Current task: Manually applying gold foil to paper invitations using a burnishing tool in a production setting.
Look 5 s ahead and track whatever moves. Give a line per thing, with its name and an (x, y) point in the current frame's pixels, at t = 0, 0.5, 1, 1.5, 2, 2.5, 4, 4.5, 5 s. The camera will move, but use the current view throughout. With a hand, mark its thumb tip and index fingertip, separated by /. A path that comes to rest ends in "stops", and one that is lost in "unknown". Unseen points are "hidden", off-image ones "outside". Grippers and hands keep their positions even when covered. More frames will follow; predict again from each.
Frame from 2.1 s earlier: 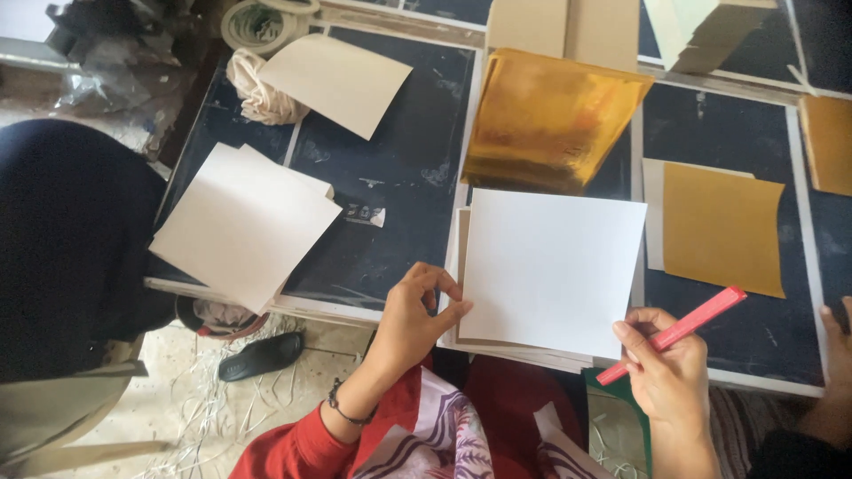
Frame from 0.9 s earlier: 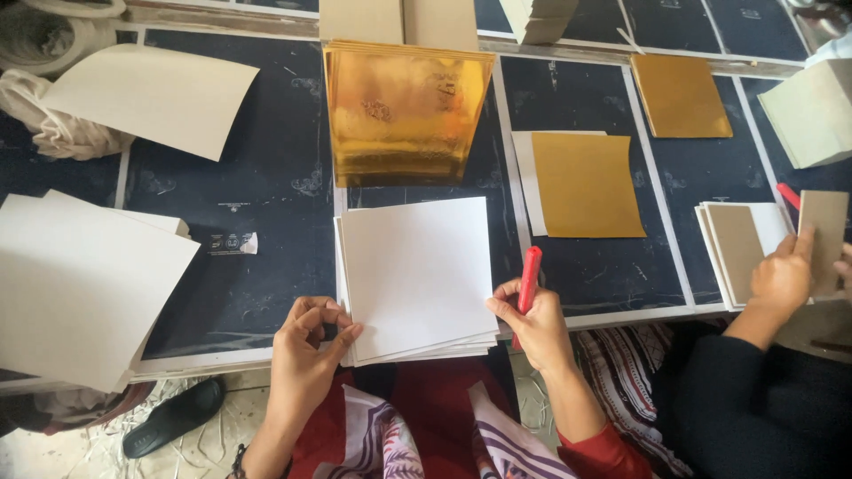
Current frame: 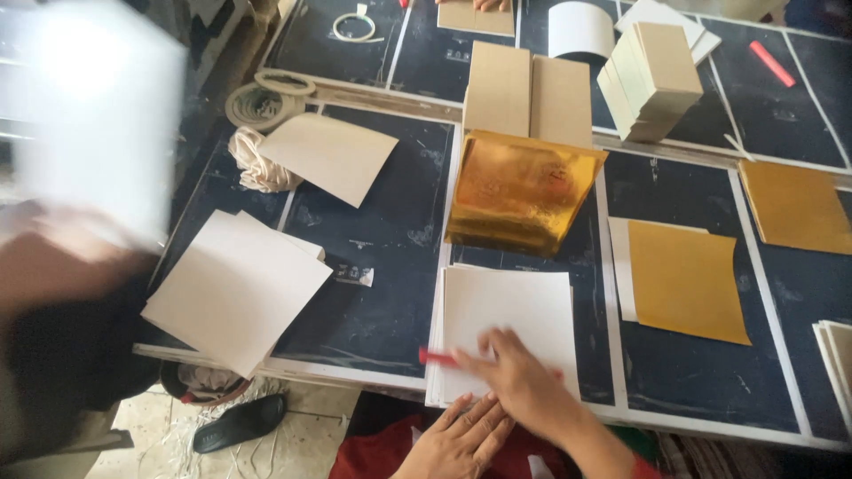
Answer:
red burnishing stick: (487, 366) (555, 288) (534, 318) (567, 192) (568, 177) (558, 412) (623, 382) (610, 375) (608, 376)
white paper sheet: (333, 156) (333, 156) (333, 156) (333, 156) (333, 156) (340, 157) (517, 335) stops
gold foil card with cardboard back: (520, 192) (520, 192) (520, 192) (520, 192) (523, 192) (521, 326) hidden hidden hidden
left hand: (492, 450)/(512, 417) (495, 442)/(515, 414) (484, 420)/(496, 390) (460, 394)/(438, 315) (272, 308)/(280, 275) (292, 158)/(307, 145) (448, 365)/(442, 364) stops
right hand: (488, 364)/(455, 340) (540, 291)/(526, 286) (543, 323)/(536, 319) (555, 199)/(559, 174) (548, 184)/(550, 157) (558, 394)/(542, 390) (589, 386)/(593, 378) (577, 381)/(585, 375) (570, 379)/(577, 381)

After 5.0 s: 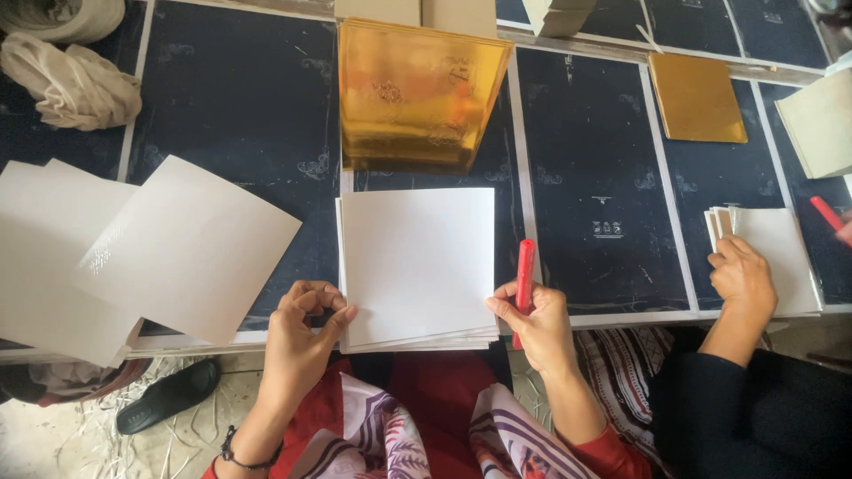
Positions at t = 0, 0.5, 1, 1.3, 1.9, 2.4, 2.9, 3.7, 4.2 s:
red burnishing stick: (523, 293) (531, 268) (403, 214) (415, 259) (419, 280) (486, 109) (470, 74) (482, 364) (564, 313)
white paper sheet: (189, 249) (189, 249) (189, 249) (189, 249) (189, 249) (189, 249) (189, 249) (197, 204) (414, 269)
gold foil card with cardboard back: (419, 96) (419, 96) (419, 96) (419, 96) (419, 96) (419, 96) (418, 101) (424, 269) hidden
left hand: (352, 310)/(346, 312) (347, 314)/(326, 301) (410, 381)/(425, 345) (405, 379)/(426, 346) (401, 392)/(423, 348) (391, 315)/(351, 250) (170, 335)/(171, 283) (124, 166)/(114, 164) (354, 193)/(341, 185)
right hand: (488, 301)/(495, 302) (531, 276)/(529, 261) (379, 220)/(385, 218) (414, 258)/(413, 256) (418, 259)/(423, 249) (479, 123)/(484, 96) (447, 81)/(446, 44) (444, 355)/(450, 329) (516, 310)/(520, 303)

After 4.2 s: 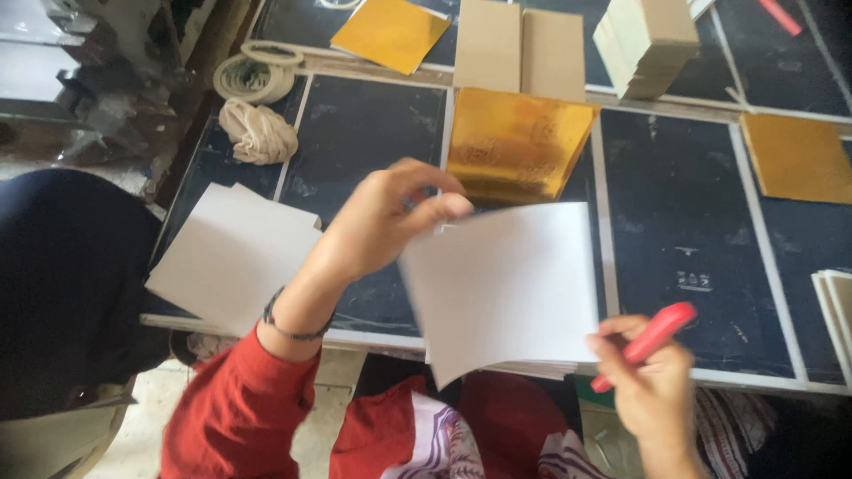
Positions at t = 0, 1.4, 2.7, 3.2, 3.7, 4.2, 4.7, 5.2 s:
red burnishing stick: (643, 347) (608, 343) (478, 311) (544, 243) (533, 292) (576, 160) (549, 127) (554, 114)
left hand: (466, 216)/(453, 211) (442, 330)/(435, 330) (493, 397)/(511, 369) (484, 399)/(508, 368) (490, 401)/(511, 369) stops
right hand: (593, 340)/(597, 334) (567, 341)/(575, 341) (478, 313)/(450, 296) (523, 254)/(513, 246) (533, 293)/(541, 288) (563, 167)/(568, 136) (532, 127)/(535, 103) (541, 122)/(538, 107)

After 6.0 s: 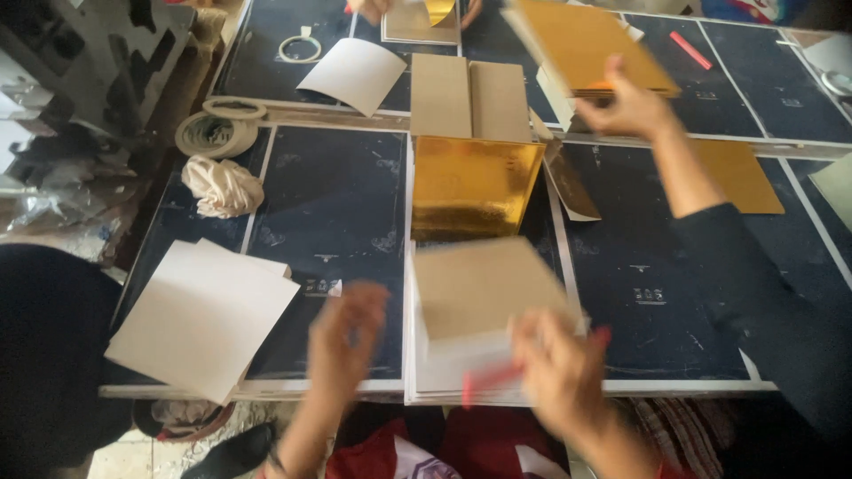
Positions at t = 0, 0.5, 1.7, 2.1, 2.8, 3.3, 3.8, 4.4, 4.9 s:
red burnishing stick: (535, 363) (522, 402) (529, 376) (633, 255) (538, 214) (540, 276) (525, 206) (574, 360) (543, 394)
gold foil card with cardboard back: (493, 293) (469, 340) stops
bunch of gold foil cards: (586, 51) (586, 51) (596, 29) (520, 200) (478, 197) (483, 256) (470, 201) stops
left hand: (375, 329)/(390, 300) (432, 76)/(419, 101) (514, 66)/(513, 47) (443, 211)/(443, 197) (426, 211)/(425, 196) (422, 259)/(431, 237) (420, 206)/(413, 188) (396, 283)/(384, 262) (423, 309)/(399, 275)
right hand: (522, 333)/(513, 331) (495, 399)/(501, 374) (511, 375)/(515, 350) (582, 248)/(600, 214) (518, 221)/(529, 221) (520, 269)/(517, 250) (523, 222)/(533, 198) (555, 360)/(557, 351) (519, 408)/(549, 364)

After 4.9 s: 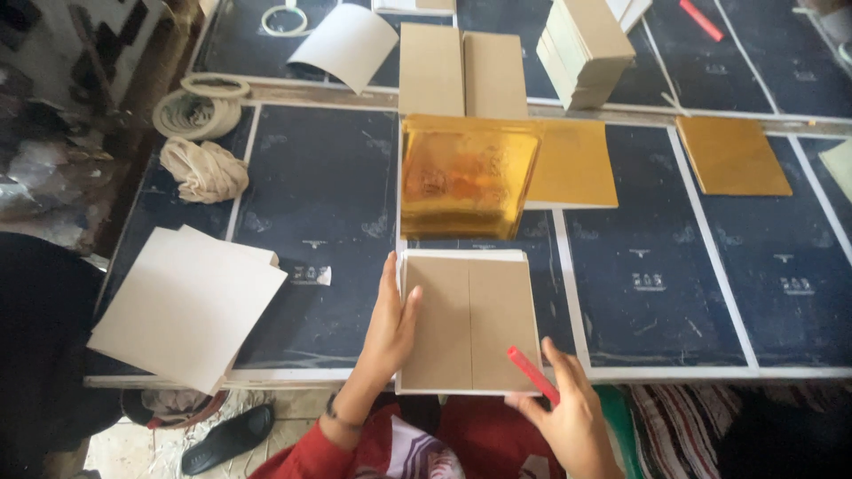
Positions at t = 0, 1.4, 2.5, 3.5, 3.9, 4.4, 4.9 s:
red burnishing stick: (539, 379) (500, 328) (499, 323) (371, 353) (522, 307) (538, 366) (594, 362)
white paper sheet: hidden hidden (267, 184) (218, 264) (303, 310) (456, 304) (482, 306)
left hand: (417, 294)/(392, 259) (342, 313)/(357, 318) (272, 229)/(281, 217) (196, 247)/(203, 247) (272, 321)/(285, 309) (397, 327)/(412, 323) (415, 350)/(402, 346)
right hand: (514, 393)/(545, 349) (472, 328)/(480, 299) (473, 323)/(484, 310) (364, 348)/(358, 347) (491, 298)/(471, 306) (507, 362)/(513, 359) (562, 362)/(564, 360)

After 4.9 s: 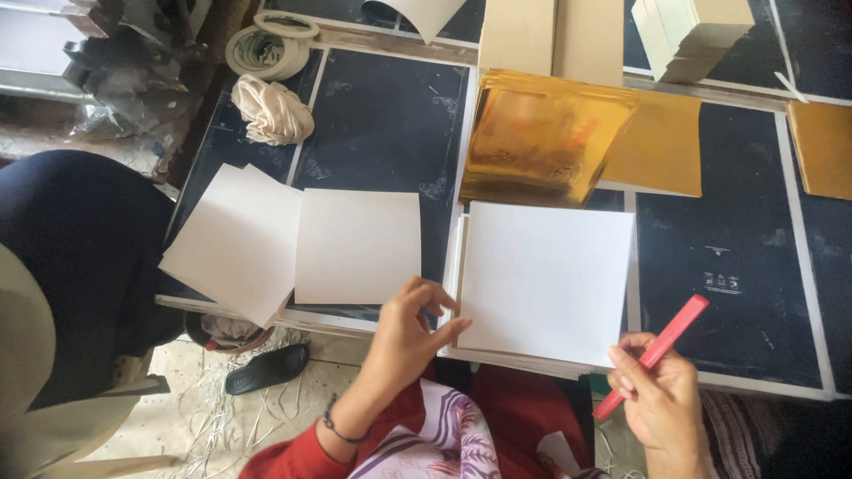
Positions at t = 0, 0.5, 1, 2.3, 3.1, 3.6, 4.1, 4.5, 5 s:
red burnishing stick: (651, 358) (636, 359) (634, 359) (648, 298) (504, 241) (498, 341) (598, 281) (596, 149) (566, 128)
white paper sheet: (545, 283) (535, 286) (536, 287) (522, 287) stops
left hand: (467, 318)/(453, 311) (462, 323)/(456, 322) (460, 325)/(453, 323) (520, 415)/(554, 357) (516, 388)/(544, 361) (465, 353)/(472, 328) (477, 330)/(463, 266) stops
right hand: (614, 352)/(617, 351) (603, 354)/(605, 352) (599, 354)/(602, 351) (652, 316)/(636, 281) (493, 243)/(469, 229) (504, 309)/(511, 314) (558, 262)/(578, 278) (561, 167)/(585, 126) (552, 132)/(565, 94)

